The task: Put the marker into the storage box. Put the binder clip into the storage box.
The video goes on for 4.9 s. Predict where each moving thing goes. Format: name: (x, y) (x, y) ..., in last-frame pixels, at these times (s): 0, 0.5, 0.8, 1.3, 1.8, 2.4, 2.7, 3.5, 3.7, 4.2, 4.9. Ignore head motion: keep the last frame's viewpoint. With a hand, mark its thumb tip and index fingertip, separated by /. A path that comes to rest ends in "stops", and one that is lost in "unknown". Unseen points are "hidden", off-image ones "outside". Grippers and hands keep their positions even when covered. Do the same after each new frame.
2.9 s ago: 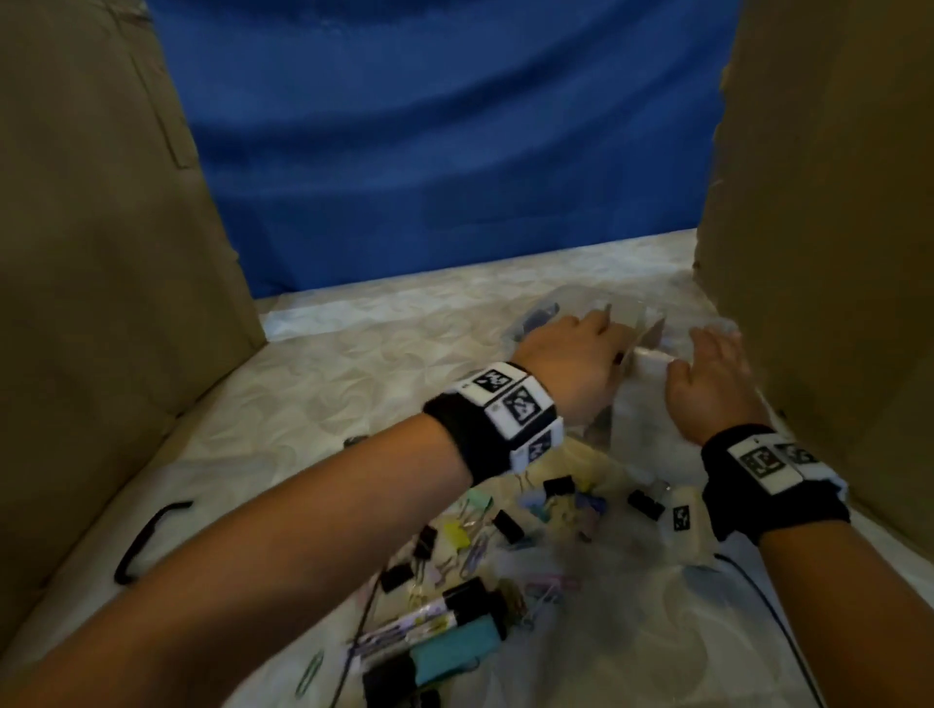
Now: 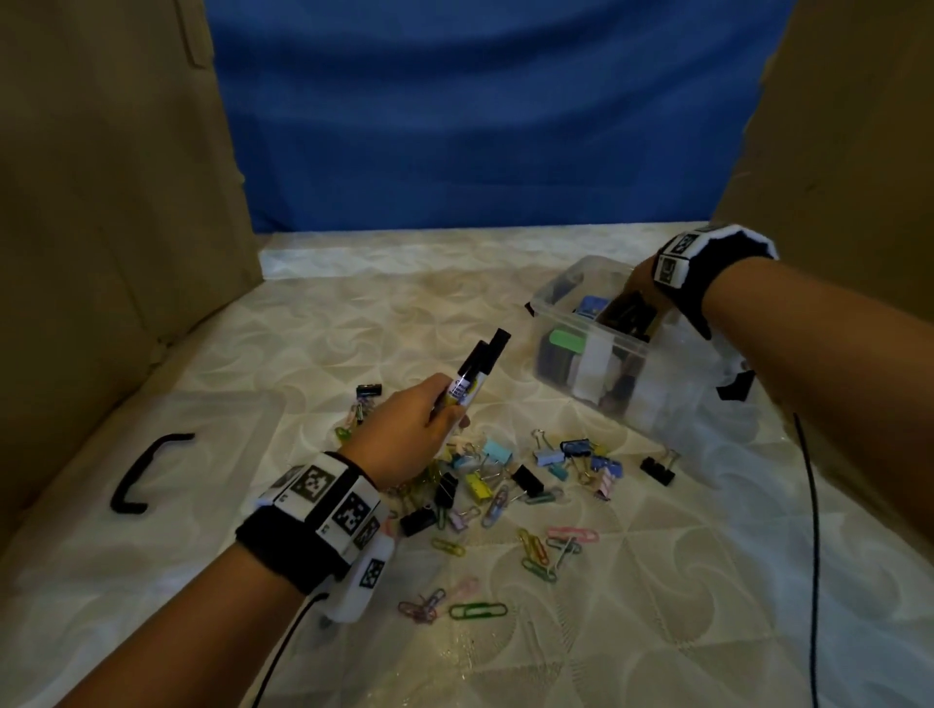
white markers with black caps: (470, 375) (479, 389) (510, 392) (661, 279) (645, 301) (629, 325) stops
black binder clip: (575, 448) (575, 448) (575, 448) (575, 448) (575, 448) (575, 448) (575, 448) (575, 448) (575, 448) (571, 445) (561, 430)
blue binder clip: (606, 467) (606, 467) (606, 467) (606, 467) (606, 467) (606, 467) (606, 467) (606, 467) (599, 464) (600, 464) (707, 285)
left hand: (464, 399)/(466, 399) (469, 418)/(464, 424) (507, 420)/(504, 421) (652, 298)/(642, 292) (645, 325)/(633, 318) (514, 450)/(524, 429) (545, 453)/(546, 439) (551, 434)/(538, 423) (553, 405)/(543, 396) (574, 461)/(567, 437) (560, 430)/(555, 421)

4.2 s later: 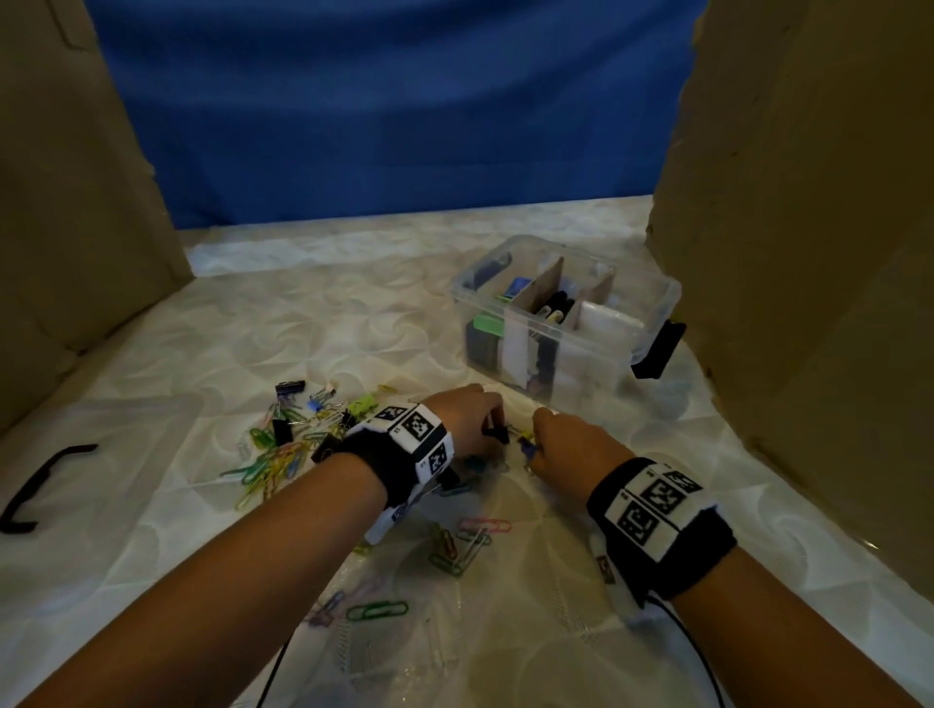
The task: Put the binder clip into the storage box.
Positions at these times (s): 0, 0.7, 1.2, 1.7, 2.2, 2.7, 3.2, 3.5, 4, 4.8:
black binder clip: (498, 434) (479, 420) (511, 376) hidden hidden hidden hidden hidden hidden hidden
blue binder clip: (528, 451) (616, 263) hidden hidden hidden hidden hidden hidden hidden hidden
black binder clip: (450, 479) (450, 479) (450, 479) (450, 479) (450, 479) (450, 480) (447, 475) (443, 461) hidden hidden
left hand: (499, 450)/(496, 425) (477, 420)/(475, 411) (511, 366)/(514, 363) (622, 328)/(606, 345) (495, 373)/(500, 372) (455, 475)/(438, 460) (459, 480)/(437, 458) (446, 470)/(440, 453) (394, 395)/(403, 411) (427, 444)/(395, 437)
right hand: (527, 441)/(537, 433) (619, 265)/(623, 257) (643, 305)/(651, 288) (645, 319)/(661, 297) (591, 327)/(579, 291) (506, 422)/(500, 417) (478, 433)/(485, 445) (476, 458)/(465, 444) (475, 471)/(464, 463) (463, 439)/(454, 456)

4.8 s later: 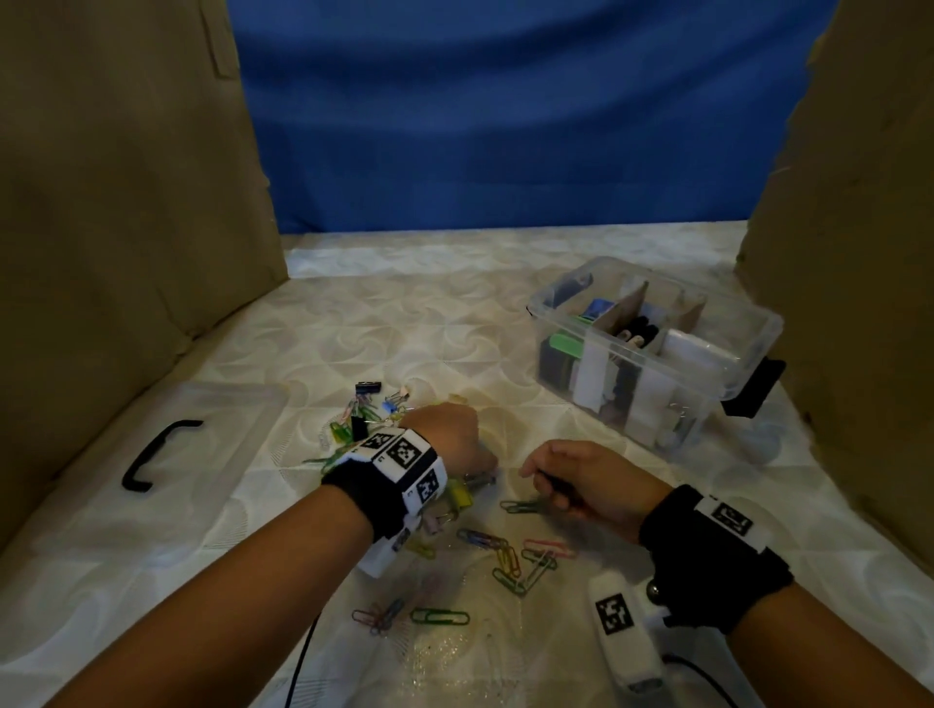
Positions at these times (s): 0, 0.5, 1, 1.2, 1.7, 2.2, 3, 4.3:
yellow binder clip: (460, 495) (466, 490) (678, 330) hidden hidden hidden hidden hidden
left hand: (497, 457)/(464, 445) (442, 381)/(428, 400) (494, 419)/(479, 420) (500, 439)/(480, 434) (675, 370)/(654, 330) (687, 356)/(692, 351) (393, 521)/(409, 505) (377, 433)/(387, 429)
right hand: (535, 456)/(526, 472) (466, 508)/(464, 475) (658, 330)/(691, 316) (661, 332)/(670, 348) (740, 347)/(757, 326) (737, 350)/(751, 337) (416, 467)/(423, 447) (436, 522)/(423, 506)

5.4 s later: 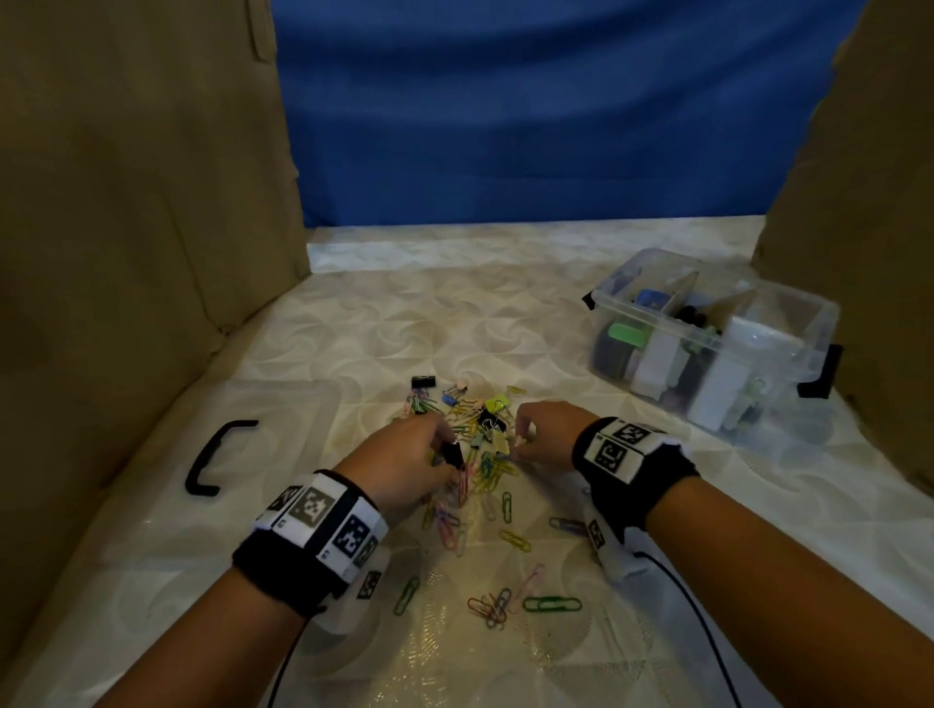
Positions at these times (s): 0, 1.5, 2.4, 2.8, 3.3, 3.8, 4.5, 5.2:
left hand: (452, 461)/(456, 431) (568, 415)/(560, 410) (828, 331)/(784, 314) (808, 300)/(774, 314) (462, 388)/(469, 390) (486, 438)/(486, 418) (469, 399)/(475, 406) (498, 423)/(492, 418)
right hand: (514, 450)/(520, 437) (584, 417)/(583, 416) (802, 350)/(832, 323) (805, 350)/(834, 323) (707, 350)/(733, 302) (508, 451)/(499, 418) (550, 414)/(537, 420) (505, 445)/(532, 420)

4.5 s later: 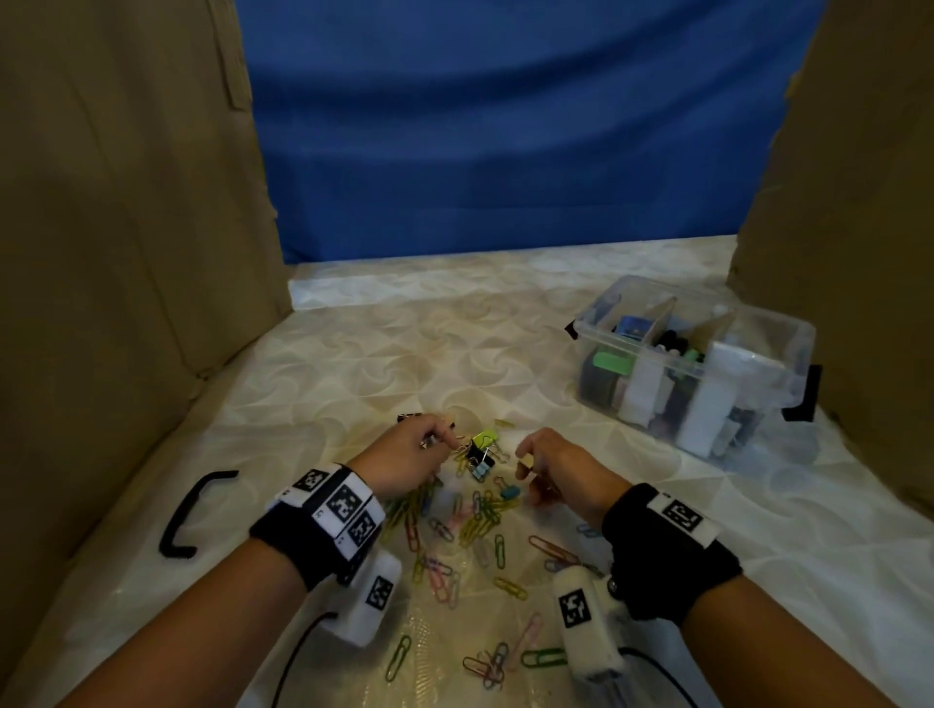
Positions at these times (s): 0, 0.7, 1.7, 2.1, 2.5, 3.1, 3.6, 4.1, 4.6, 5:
black binder clip: (477, 454) hidden (477, 468) (524, 414) (657, 358) hidden hidden hidden hidden hidden
black binder clip: (411, 466) (411, 466) (411, 466) (411, 466) (411, 466) (404, 457) (621, 421) hidden hidden hidden
left hand: (449, 440)/(455, 447) (481, 463)/(474, 458) (387, 411)/(392, 404) (376, 425)/(393, 417) (420, 431)/(414, 440) (417, 466)/(395, 448) (637, 435)/(617, 407) (751, 377)/(718, 372) (666, 403)/(679, 380) (402, 435)/(396, 419)
right hand: (532, 453)/(519, 460) (489, 486)/(516, 457) (469, 453)/(487, 450) (527, 405)/(529, 419) (656, 349)/(659, 359) (726, 343)/(725, 358) (790, 355)/(794, 335) (784, 364)/(786, 338) (787, 364)/(794, 340) (530, 417)/(527, 400)

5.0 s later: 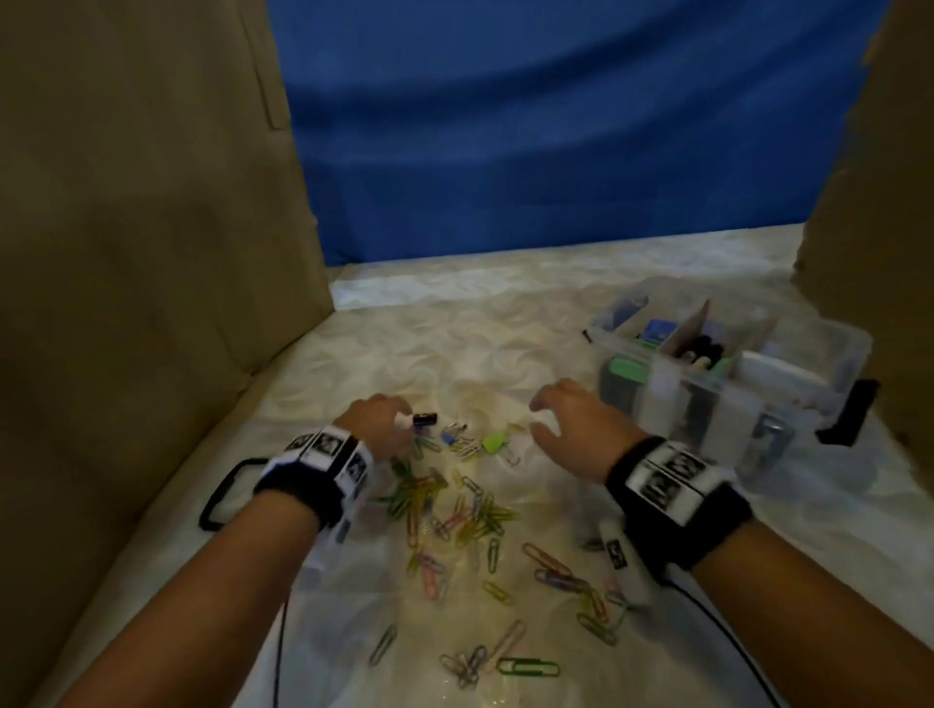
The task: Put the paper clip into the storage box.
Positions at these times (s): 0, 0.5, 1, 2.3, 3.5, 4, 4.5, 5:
lime green binder clip: (493, 442) (508, 415) hidden hidden hidden hidden hidden hidden
black binder clip: (425, 419) (429, 420) (416, 410) hidden (505, 478) (558, 488) hidden hidden
left hand: (412, 431)/(410, 415) (419, 419)/(435, 410) (421, 397)/(408, 398) (458, 440)/(437, 437) (541, 483)/(526, 480) (601, 493)/(585, 488) (778, 363)/(765, 348) (789, 377)/(786, 357)
right hand: (529, 420)/(531, 403) (497, 422)/(507, 418) (487, 410)/(493, 406) (490, 402)/(484, 413) (772, 293)/(785, 279) (797, 355)/(790, 344) (818, 373)/(832, 335) (823, 374)/(830, 338)

